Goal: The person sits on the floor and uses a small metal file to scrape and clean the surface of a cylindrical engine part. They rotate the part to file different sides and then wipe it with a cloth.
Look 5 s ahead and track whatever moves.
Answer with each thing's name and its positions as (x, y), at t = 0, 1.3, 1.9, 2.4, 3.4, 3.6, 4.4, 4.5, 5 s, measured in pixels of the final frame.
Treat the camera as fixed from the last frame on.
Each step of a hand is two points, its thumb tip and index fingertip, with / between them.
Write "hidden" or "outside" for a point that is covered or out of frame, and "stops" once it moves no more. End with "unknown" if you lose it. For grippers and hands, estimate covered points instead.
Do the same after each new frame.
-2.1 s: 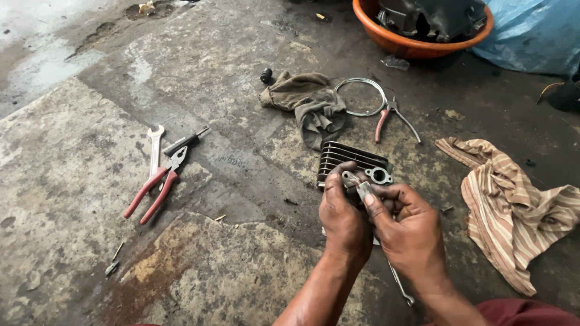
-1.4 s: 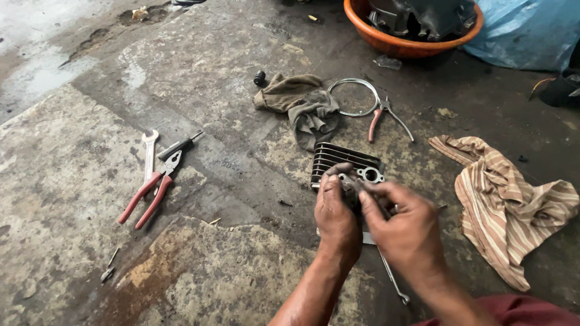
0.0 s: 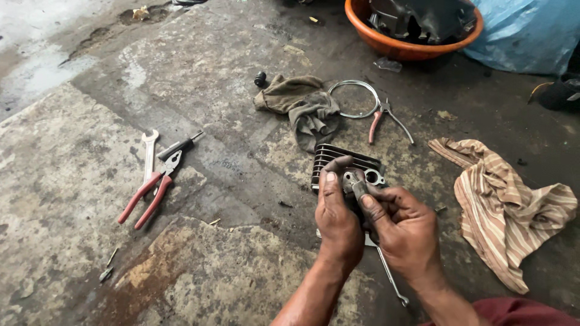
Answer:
small cylindrical metal engine part with flange: (352, 181) (368, 186) (374, 187) (335, 183) (350, 185) (352, 186) (348, 181) stops
small flat gray file: (362, 192) (387, 196) (388, 196) (368, 218) (378, 200) (381, 199) (376, 195) (375, 194) (360, 203)
left hand: (330, 175)/(350, 161) (363, 177)/(375, 168) (367, 182)/(378, 179) (309, 169)/(330, 162) (320, 178)/(349, 164) (329, 178)/(351, 161) (343, 190)/(351, 162) (345, 188)/(352, 162) (337, 192)/(344, 166)
right hand: (367, 202)/(364, 197) (378, 205)/(380, 188) (384, 207)/(382, 194) (354, 219)/(357, 214) (371, 199)/(370, 183) (371, 197)/(373, 183) (367, 195)/(370, 185) (367, 195)/(372, 186) (356, 214)/(354, 201)

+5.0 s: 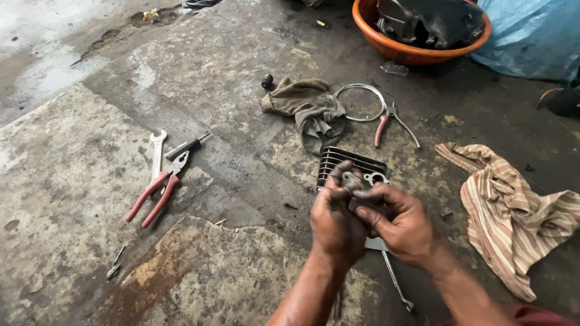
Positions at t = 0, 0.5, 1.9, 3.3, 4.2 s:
small cylindrical metal engine part with flange: (353, 183) (358, 179) (355, 181) (364, 179) (376, 186)
small flat gray file: (364, 204) (380, 196) (379, 197) (390, 191) (395, 183)
left hand: (342, 192)/(349, 166) (355, 182)/(362, 162) (340, 179)/(348, 159) (361, 180)/(358, 161) (372, 183)/(378, 163)
right hand: (361, 215)/(359, 201) (367, 201)/(369, 184) (383, 194)/(390, 190) (382, 194)/(385, 186) (394, 188)/(394, 177)

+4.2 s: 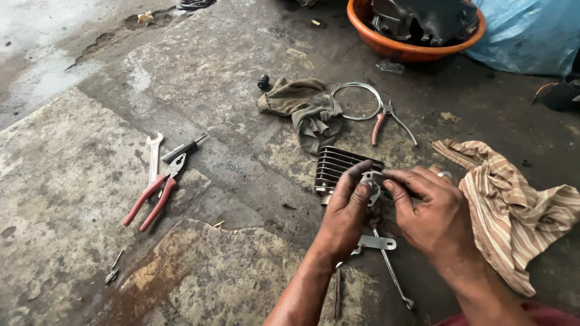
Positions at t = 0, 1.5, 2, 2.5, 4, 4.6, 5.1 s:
small cylindrical metal engine part with flange: (371, 187) (367, 190) (369, 190) (371, 190) (357, 195) (357, 192) (360, 190)
small flat gray file: (390, 184) (380, 188) (386, 194) (380, 189) (383, 200) (380, 202) (381, 207)
left hand: (367, 184)/(373, 164) (352, 179)/(376, 178) (355, 182)/(377, 187) (362, 187)/(378, 179) (341, 184)/(367, 185) (339, 184)/(363, 179) (341, 187)/(372, 184)
right hand: (389, 188)/(389, 178) (384, 194)/(384, 182) (381, 200)/(383, 193) (380, 197)/(385, 191) (374, 202)/(372, 195) (375, 203)/(373, 194) (368, 203)/(367, 194)

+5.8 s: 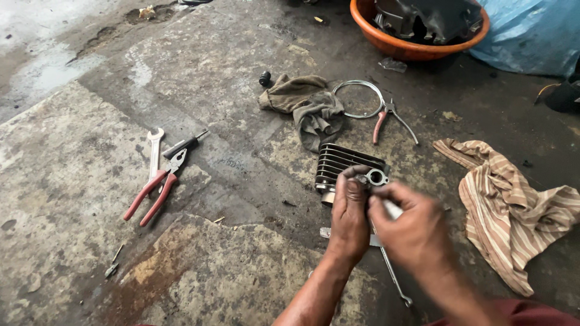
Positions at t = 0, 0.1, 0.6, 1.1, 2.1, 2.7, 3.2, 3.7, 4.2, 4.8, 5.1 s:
small cylindrical metal engine part with flange: (362, 183) (360, 183) (359, 185) (355, 188) (359, 189) (358, 187) (360, 184) (338, 176) (353, 174) (364, 176) (358, 173)
small flat gray file: (389, 206) (385, 206) (388, 199) (382, 198) (383, 188) (383, 202) (375, 194) (379, 206) (383, 192) (381, 181) (410, 171)
left hand: (352, 178)/(370, 171) (344, 178)/(366, 170) (345, 177)/(362, 165) (338, 182)/(358, 170) (343, 183)/(364, 172) (351, 185)/(364, 170) (354, 184)/(362, 172) (318, 165)/(341, 165) (339, 176)/(348, 158) (349, 179)/(363, 160) (341, 171)/(351, 149)
right hand: (376, 200)/(378, 198) (372, 199)/(372, 195) (377, 197)/(378, 188) (372, 193)/(375, 187) (386, 189)/(376, 181) (375, 206)/(371, 190) (372, 195)/(373, 194) (388, 194)/(383, 204) (377, 196)/(383, 177) (376, 190)/(379, 178) (410, 180)/(408, 165)

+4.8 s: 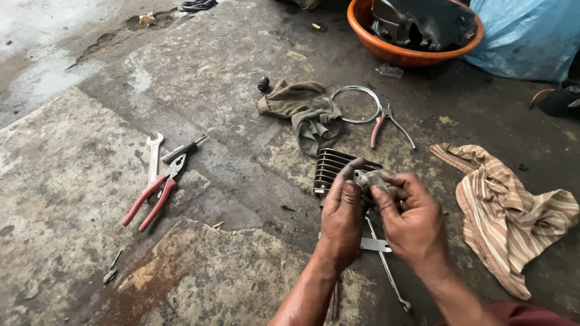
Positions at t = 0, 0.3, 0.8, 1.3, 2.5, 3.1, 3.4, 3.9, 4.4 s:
small cylindrical metal engine part with flange: (363, 179) (357, 177) (365, 180) (372, 187) (366, 182) (368, 194) (368, 188) stops
small flat gray file: (381, 184) (409, 174) (392, 196) (393, 191) (385, 180) (384, 183) (422, 179) (394, 183) (386, 182)
left hand: (349, 182)/(362, 163) (340, 174)/(350, 152) (367, 184)/(366, 159) (382, 196)/(373, 165) (367, 187)/(368, 170) (380, 206)/(379, 184) (373, 198)/(365, 178) (379, 204)/(369, 172) (376, 204)/(370, 171)
right hand: (375, 193)/(378, 181) (409, 183)/(407, 168) (381, 203)/(376, 182) (391, 203)/(391, 191) (390, 196)/(390, 184) (390, 199)/(389, 184) (402, 190)/(415, 164) (399, 192)/(388, 170) (393, 191)/(391, 179)

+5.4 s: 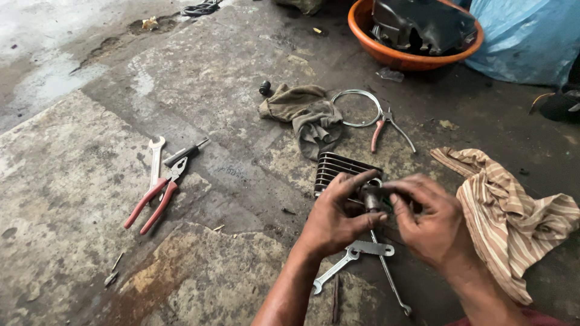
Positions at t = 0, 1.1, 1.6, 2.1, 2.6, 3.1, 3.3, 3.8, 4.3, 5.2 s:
small cylindrical metal engine part with flange: (372, 197) (361, 192) (356, 187) (361, 191) (364, 192) (362, 192) (361, 194) (358, 195) (355, 187) (351, 182)
small flat gray file: (388, 191) hidden hidden (385, 192) (376, 202) (381, 192) (377, 188) (373, 189) (384, 186) (382, 188)
left hand: (386, 221)/(378, 173) (378, 207)/(366, 171) (377, 200)/(359, 170) (376, 207)/(364, 171) (374, 213)/(370, 176) (370, 212)/(365, 181) (373, 214)/(371, 182) (370, 212)/(368, 182) (365, 204)/(361, 172) (357, 196)/(352, 169)
right hand: (394, 201)/(388, 189) (460, 193)/(448, 198) (449, 186)/(434, 199) (395, 195)/(396, 191) (385, 208)/(376, 208) (382, 200)/(380, 196) (385, 197)/(388, 191) (380, 198)/(383, 194) (390, 193)/(392, 186) (389, 196)/(391, 187)

